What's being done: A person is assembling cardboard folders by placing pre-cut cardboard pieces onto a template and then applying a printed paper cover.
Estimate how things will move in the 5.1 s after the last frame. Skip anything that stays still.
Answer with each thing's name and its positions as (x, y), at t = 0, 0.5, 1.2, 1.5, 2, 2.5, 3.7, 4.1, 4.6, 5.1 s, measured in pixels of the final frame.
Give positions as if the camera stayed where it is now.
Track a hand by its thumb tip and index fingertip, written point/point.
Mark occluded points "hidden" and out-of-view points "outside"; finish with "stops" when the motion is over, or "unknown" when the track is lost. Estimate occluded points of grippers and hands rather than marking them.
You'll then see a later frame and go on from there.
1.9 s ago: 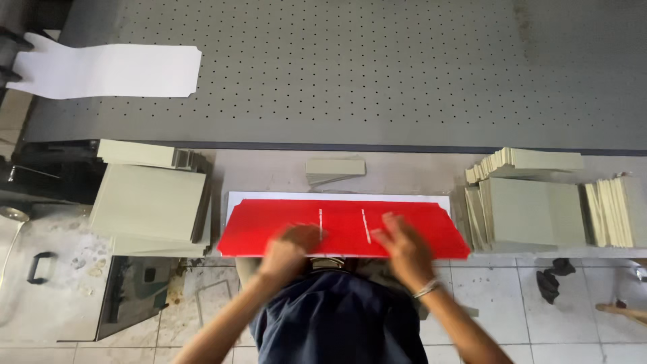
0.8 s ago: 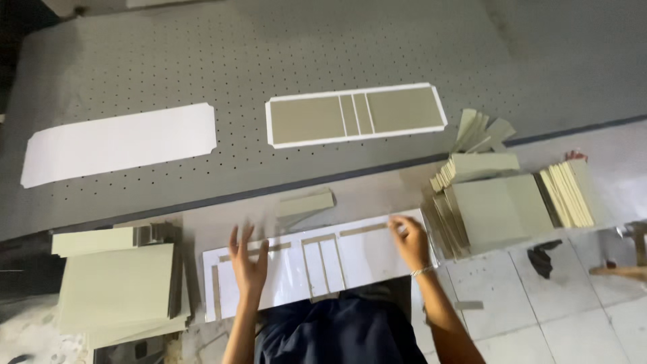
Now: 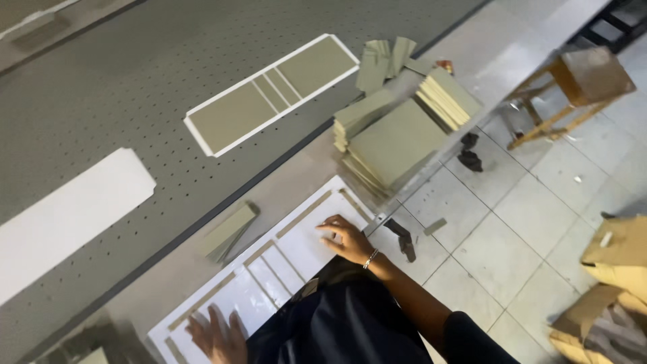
large grey cardboard panel: (397, 144) (398, 142) (334, 238) (326, 241) (324, 235) stops
large grey cardboard panel: outside outside outside outside outside outside (226, 320) stops
narrow grey cardboard spine strip: (226, 229) (226, 229) (226, 229) (226, 229) (226, 229) (226, 229) (226, 229) (226, 229) (235, 222) (269, 216)
right hand: (323, 237)/(318, 227) (403, 186)/(394, 144) (353, 254)/(331, 256) (340, 259)/(324, 259) (346, 251)/(322, 254) (330, 274)/(323, 257) (322, 263)/(326, 254) (258, 228)/(242, 211) (257, 220)/(248, 207) (285, 229)/(289, 211)

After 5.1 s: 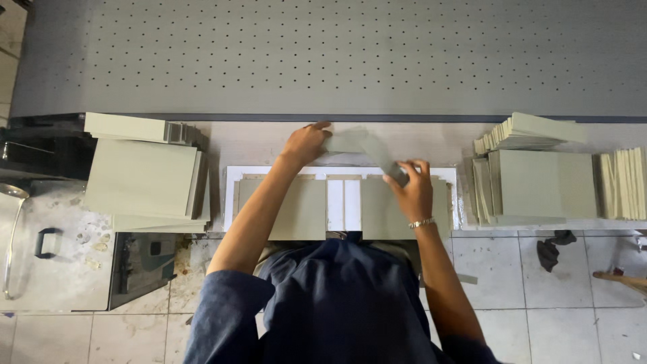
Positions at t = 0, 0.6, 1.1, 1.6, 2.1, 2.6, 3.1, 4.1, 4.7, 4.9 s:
narrow grey cardboard spine strip: (342, 143) (335, 207) stops
narrow grey cardboard spine strip: (382, 157) (352, 207) stops
left hand: (322, 155)/(328, 138) (342, 237)/(338, 211) (341, 224)/(340, 206) (339, 222)/(339, 205) (340, 221)/(338, 193) (335, 202)/(337, 173) (316, 199)/(301, 176) (292, 186)/(288, 170) (281, 195)/(274, 203) (285, 192)/(280, 199)
right hand: (383, 178)/(397, 166) (350, 234)/(358, 214) (349, 227)/(356, 209) (349, 223)/(356, 206) (357, 207)/(353, 185) (352, 206)/(357, 180) (370, 199)/(388, 171) (400, 188)/(422, 166) (390, 188)/(397, 193) (396, 186)/(396, 194)

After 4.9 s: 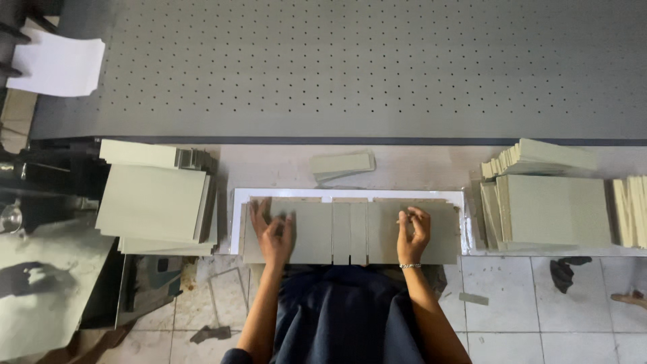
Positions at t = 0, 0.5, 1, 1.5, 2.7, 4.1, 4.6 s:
red printed paper cover with white back: (55, 63) (55, 63) (55, 63) (55, 63) (95, 65) (396, 124) (362, 232)
left hand: (291, 216)/(287, 224) (300, 218)/(290, 202) (296, 219)/(287, 202) (300, 220)/(284, 198) (302, 218)/(274, 196) (258, 185)/(248, 165) (228, 221)/(234, 214)
right hand: (402, 211)/(402, 219) (404, 212)/(401, 207) (406, 214)/(404, 208) (438, 184)/(426, 182) (234, 97)/(208, 83) unknown

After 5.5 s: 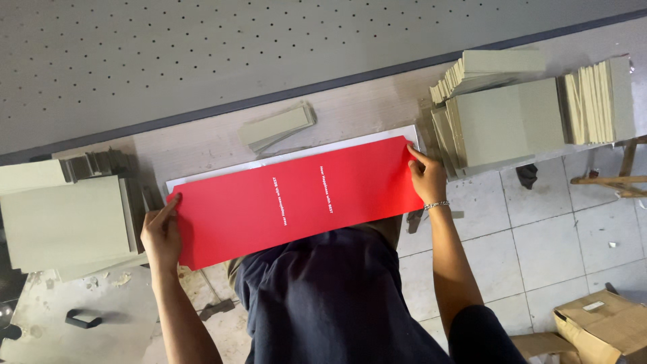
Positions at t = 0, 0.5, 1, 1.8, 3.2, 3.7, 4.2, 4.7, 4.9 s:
red printed paper cover with white back: (300, 199) (288, 203) (282, 207) (270, 213) (284, 237) (288, 225) (259, 199) (212, 71) (420, 25)
large grey cardboard panel: hidden hidden hidden hidden hidden hidden hidden (321, 55) (493, 8)
large grey cardboard panel: hidden hidden hidden hidden hidden hidden hidden (71, 104) (334, 55)
narrow grey cardboard spine strip: hidden hidden hidden hidden hidden hidden hidden (184, 82) (406, 36)
narrow grey cardboard spine strip: hidden hidden hidden hidden hidden hidden hidden (218, 75) (430, 30)
left hand: (171, 219)/(176, 198) (180, 226)/(178, 201) (184, 225)/(186, 191) (208, 196)/(195, 171) (243, 199)/(233, 179) (301, 231)/(312, 222) (167, 203)/(166, 194) (108, 71)/(89, 67) (168, 63)/(123, 50)
right hand: (412, 164)/(408, 147) (406, 160)/(403, 146) (413, 161)/(409, 146) (345, 161)/(354, 139) (292, 189)/(293, 167) (327, 217)/(306, 210) (413, 146)/(410, 139) (402, 10)/outside (392, 1)/outside

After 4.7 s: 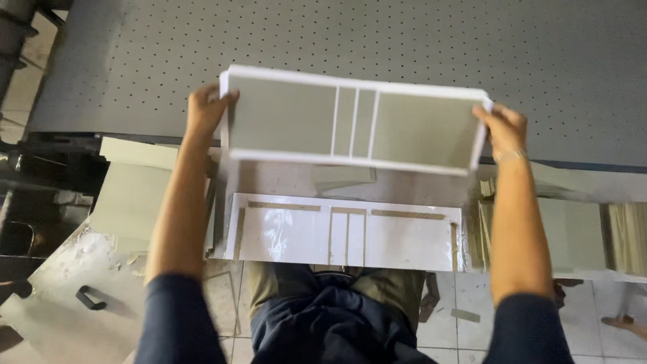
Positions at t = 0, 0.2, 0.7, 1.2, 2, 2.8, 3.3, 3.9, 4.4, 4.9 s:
red printed paper cover with white back: (354, 119) (525, 133) stops
large grey cardboard panel: (425, 129) (575, 132) (575, 132) (575, 132) (575, 132) (575, 132) (575, 132) (575, 132) hidden hidden
large grey cardboard panel: (282, 115) (496, 145) stops
narrow grey cardboard spine strip: (344, 121) (524, 134) (524, 134) (524, 134) (524, 134) (524, 134) (524, 134) (524, 134) hidden hidden
narrow grey cardboard spine strip: (364, 123) (539, 135) (539, 135) (539, 135) (539, 135) (539, 135) (539, 135) (539, 135) hidden hidden
large grey cardboard panel: (566, 235) (566, 235) (566, 235) (554, 238) (448, 254) (410, 248) stops
large grey cardboard panel: (133, 200) (133, 200) (133, 200) (133, 200) (133, 200) (133, 200) (133, 200) (142, 207) (281, 246) (281, 241)
left hand: (239, 97)/(224, 90) (275, 103)/(246, 85) (292, 245)/(281, 225) (298, 243)/(277, 212) (298, 249)/(283, 220) (294, 243)/(281, 217) (194, 255)/(165, 208) (149, 241)/(160, 222) (292, 279)/(306, 270) (293, 275)/(305, 265)
right hand: (475, 114)/(488, 109) (465, 105)/(479, 101) (401, 244)/(407, 248) (492, 272)/(547, 237) (431, 280)/(417, 270) (385, 275)/(371, 263) (383, 281)/(373, 259) (368, 241)/(369, 224) stops

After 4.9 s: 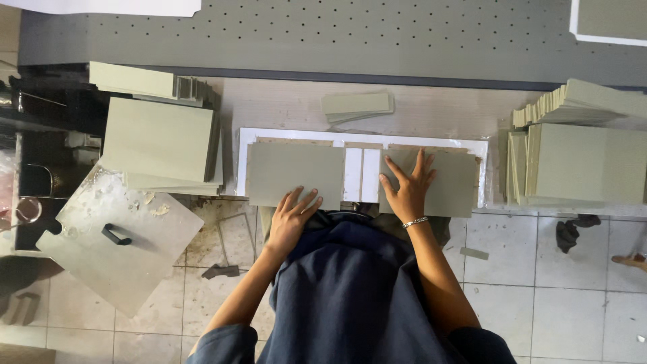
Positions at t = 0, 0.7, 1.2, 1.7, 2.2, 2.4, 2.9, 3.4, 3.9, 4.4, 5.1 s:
narrow grey cardboard spine strip: (356, 103) (356, 103) (364, 102) (315, 91) (349, 174) stops
narrow grey cardboard spine strip: hidden hidden hidden (356, 104) (381, 115) (381, 175) (371, 179) stops
left hand: (308, 210)/(320, 200) (334, 186)/(335, 165) (344, 118)/(342, 84) (312, 132)/(315, 97) (355, 197)/(352, 178) (358, 196)/(355, 179) (355, 192)/(355, 179) (357, 192)/(356, 176) (353, 191)/(357, 160) (353, 191)/(356, 162) (339, 171)/(336, 157)
right hand: (382, 177)/(386, 158) (388, 172)/(387, 157) (384, 160)/(397, 115) (376, 119)/(376, 97) (385, 146)/(396, 122) (377, 203)/(386, 180) (364, 205)/(378, 186) (363, 199)/(374, 184) (367, 176)/(375, 148) (369, 172)/(369, 152) (368, 170)/(386, 136)

